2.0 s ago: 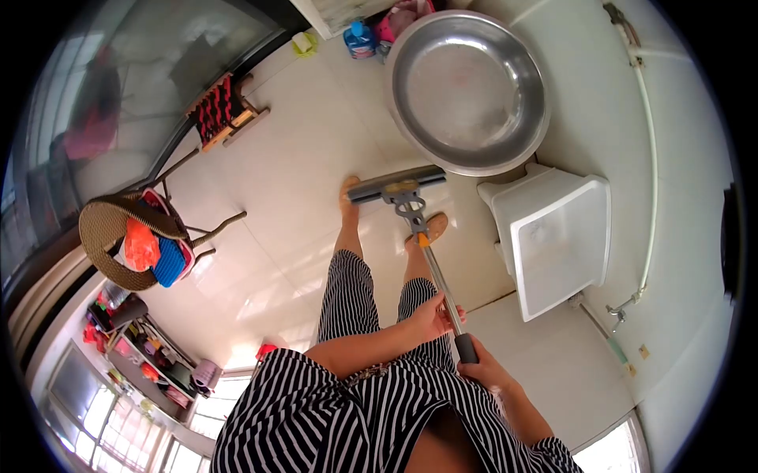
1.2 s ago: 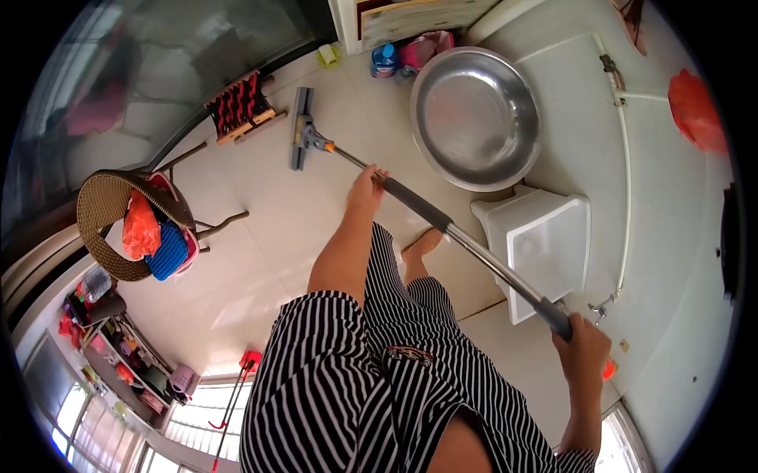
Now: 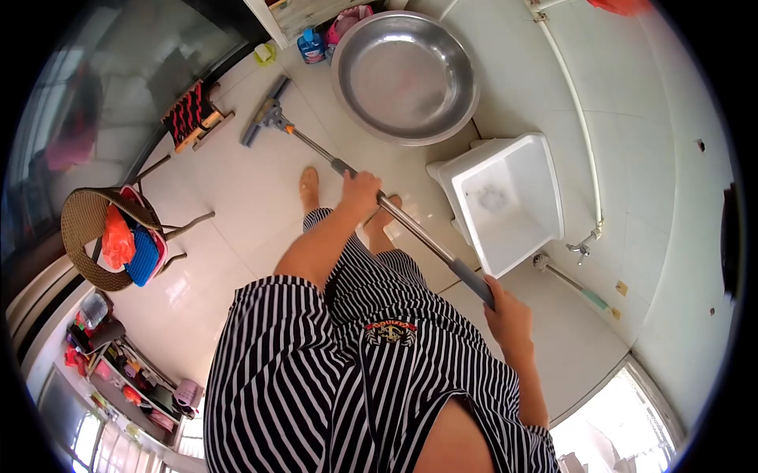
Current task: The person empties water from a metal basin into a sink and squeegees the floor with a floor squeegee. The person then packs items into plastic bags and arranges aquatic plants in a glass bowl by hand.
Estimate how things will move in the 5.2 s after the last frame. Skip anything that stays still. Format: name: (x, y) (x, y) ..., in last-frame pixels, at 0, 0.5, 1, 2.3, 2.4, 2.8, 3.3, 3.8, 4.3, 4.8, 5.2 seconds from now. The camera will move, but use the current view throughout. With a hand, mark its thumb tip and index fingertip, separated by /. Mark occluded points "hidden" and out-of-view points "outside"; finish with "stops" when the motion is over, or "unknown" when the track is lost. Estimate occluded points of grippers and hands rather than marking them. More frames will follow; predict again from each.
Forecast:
gray sponge floor squeegee with metal pole: (345, 170) (403, 223) (213, 179) (174, 175) (167, 172) (211, 172) (235, 196) (215, 173) (292, 250) (341, 316) (249, 242)
red and black woven folding stool: (193, 116) (193, 116) (193, 116) (193, 116) (193, 116) (197, 109) (233, 117) (233, 117) (284, 133) (339, 173) (347, 157)
left hand: (375, 196)/(378, 187) (442, 264)/(439, 252) (284, 166)/(277, 160) (240, 165)/(242, 163) (229, 165)/(231, 164) (275, 190)/(278, 188) (300, 214)/(300, 214) (262, 198)/(263, 199) (323, 272)/(327, 273) (365, 337)/(368, 338) (280, 265)/(286, 266)
right hand: (489, 306)/(489, 279) (555, 362)/(557, 331) (446, 128)/(407, 108) (321, 163)/(276, 119) (295, 189)/(260, 148) (399, 304)/(383, 247) (432, 320)/(405, 272) (353, 338)/(352, 296) (388, 414)/(397, 392) (415, 454)/(426, 439) (327, 403)/(337, 387)

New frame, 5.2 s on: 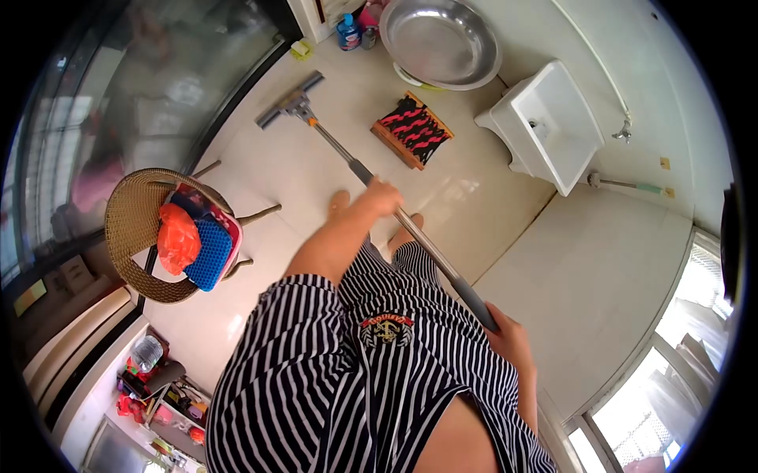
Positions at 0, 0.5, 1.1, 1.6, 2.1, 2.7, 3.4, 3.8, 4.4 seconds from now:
gray sponge floor squeegee with metal pole: (362, 173) (307, 152) (425, 296) (287, 208) (257, 229) (372, 347) (357, 335) (327, 351) (294, 390)
wicker chair with cushions and orange bag: (175, 236) (175, 236) (175, 236) (175, 236) (175, 236) (175, 236) (175, 236) (166, 235) (158, 252)
left hand: (387, 209)/(393, 210) (341, 194)/(340, 181) (450, 344)/(455, 342) (327, 243)/(327, 242) (297, 257)/(306, 254) (399, 389)/(425, 380) (143, 288)/(149, 295) (156, 292)/(156, 285) (150, 277)/(149, 269)
right hand: (483, 328)/(489, 304) (389, 272)/(396, 249) (495, 424)/(505, 407) (365, 334)/(374, 311) (329, 351)/(335, 327) outside/(434, 465) outside outside outside

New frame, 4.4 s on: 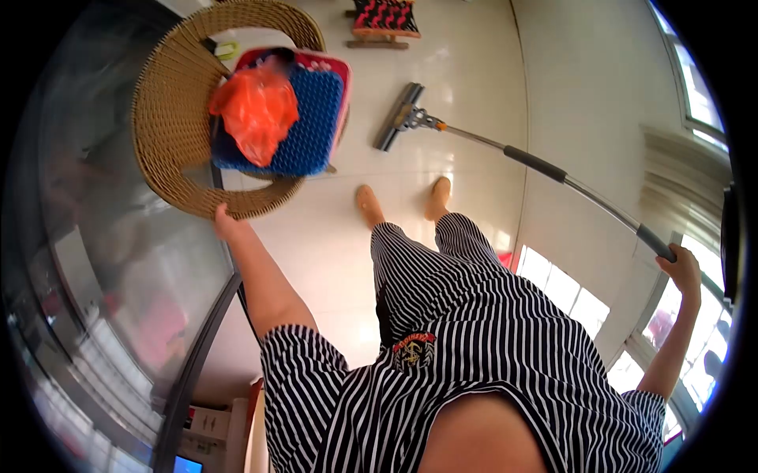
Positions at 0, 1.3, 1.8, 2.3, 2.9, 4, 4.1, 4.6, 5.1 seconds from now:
gray sponge floor squeegee with metal pole: (534, 163) (583, 298) (378, 340) (425, 304) (564, 261) (543, 299) (538, 294) (453, 355) (380, 430)
wicker chair with cushions and orange bag: (243, 110) (269, 106) stops
left hand: (224, 203)/(218, 202) (614, 304)/(615, 300) (401, 305)/(404, 300) (463, 283)/(458, 274) (612, 272)/(611, 265) (601, 290)/(602, 278) (594, 286)/(592, 275) (503, 302)/(495, 301) (396, 392)/(390, 391)
right hand: (662, 262)/(670, 259) (681, 364)/(687, 355) (542, 367)/(547, 353) (574, 328)/(564, 306) (681, 300)/(677, 283) (695, 321)/(692, 305) (694, 308)/(691, 293) (634, 308)/(616, 312) (450, 439)/(428, 433)

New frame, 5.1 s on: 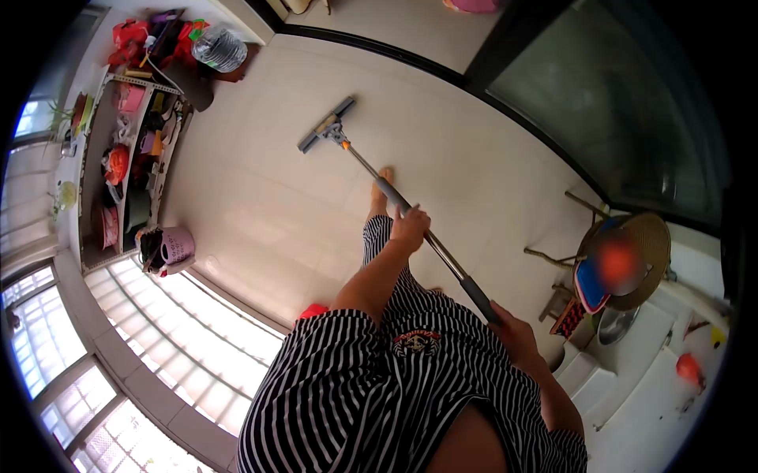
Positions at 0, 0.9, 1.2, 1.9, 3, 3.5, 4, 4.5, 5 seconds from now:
gray sponge floor squeegee with metal pole: (393, 195) (364, 51) (450, 121) (542, 237) (543, 329) (540, 361) (501, 215) (501, 316) (519, 401)
left hand: (421, 231)/(425, 226) (412, 98)/(421, 92) (486, 188)/(493, 195) (546, 314)/(546, 308) (515, 375)/(526, 375) (528, 407)/(530, 407) (473, 245)/(486, 229) (489, 350)/(495, 334) (519, 445)/(524, 442)
right hand: (491, 328)/(495, 304) (460, 102)/(459, 100) (542, 238)/(539, 228) (569, 391)/(577, 378) (530, 449)/(539, 435) (540, 471)/(548, 461) (504, 329)/(510, 303) (516, 407)/(521, 391) outside

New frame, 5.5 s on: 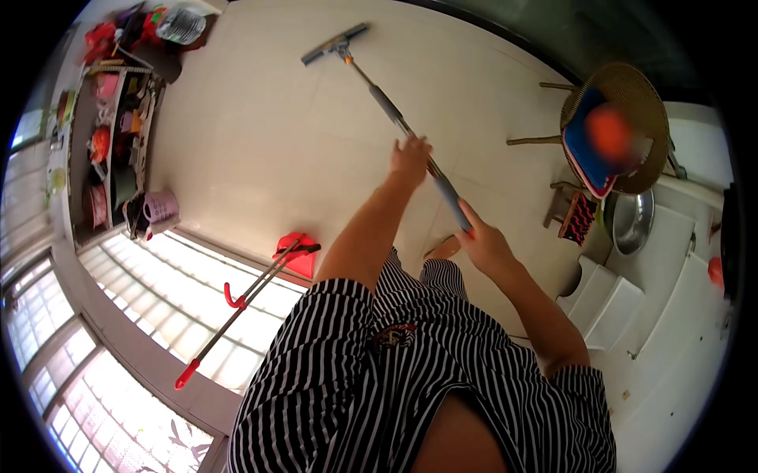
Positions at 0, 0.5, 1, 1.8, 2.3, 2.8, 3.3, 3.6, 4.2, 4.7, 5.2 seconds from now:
gray sponge floor squeegee with metal pole: (386, 104) (368, 131) (515, 271) (199, 179) (272, 194) (203, 178) (114, 191) (121, 185) (193, 155) (142, 201) (147, 229)
left hand: (417, 163)/(428, 149) (423, 201)/(429, 172) (549, 327)/(555, 326) (249, 184)/(242, 170) (355, 208)/(358, 206) (271, 163)/(273, 161) (182, 187)/(170, 184) (167, 191)/(158, 188) (209, 140)/(212, 138) (166, 188)/(167, 185) (173, 217)/(172, 213)
right hand: (460, 233)/(464, 200) (469, 243)/(466, 212) (597, 399)/(603, 376) (261, 211)/(253, 187) (400, 255)/(386, 218) (268, 181)/(273, 160) (136, 182)/(141, 169) (149, 175)/(150, 162) (210, 95)/(212, 83) (153, 193)/(158, 177) (158, 225)/(161, 210)

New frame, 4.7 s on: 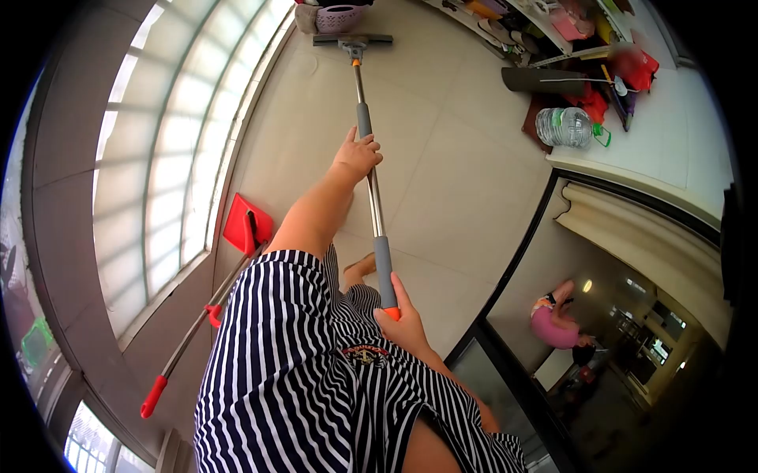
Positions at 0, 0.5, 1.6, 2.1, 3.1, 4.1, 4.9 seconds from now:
gray sponge floor squeegee with metal pole: (365, 123) (308, 137) (380, 332) (320, 225) (361, 319) (389, 381) (388, 366)
red dustpan and broom set: (246, 232) (246, 232) (246, 232) (246, 232) (246, 232) (246, 232) (262, 180)
left hand: (368, 165)/(372, 165) (318, 172)/(324, 172) (399, 365)/(404, 359) (346, 243)/(355, 229) (378, 346)/(379, 342) (235, 340)/(245, 319) (220, 224)/(225, 228)
right hand: (375, 315)/(393, 277) (329, 325)/(344, 282) (442, 460)/(450, 442) (368, 361)/(378, 340) (398, 431)/(404, 417) (456, 464)/(467, 448) outside/(466, 461)

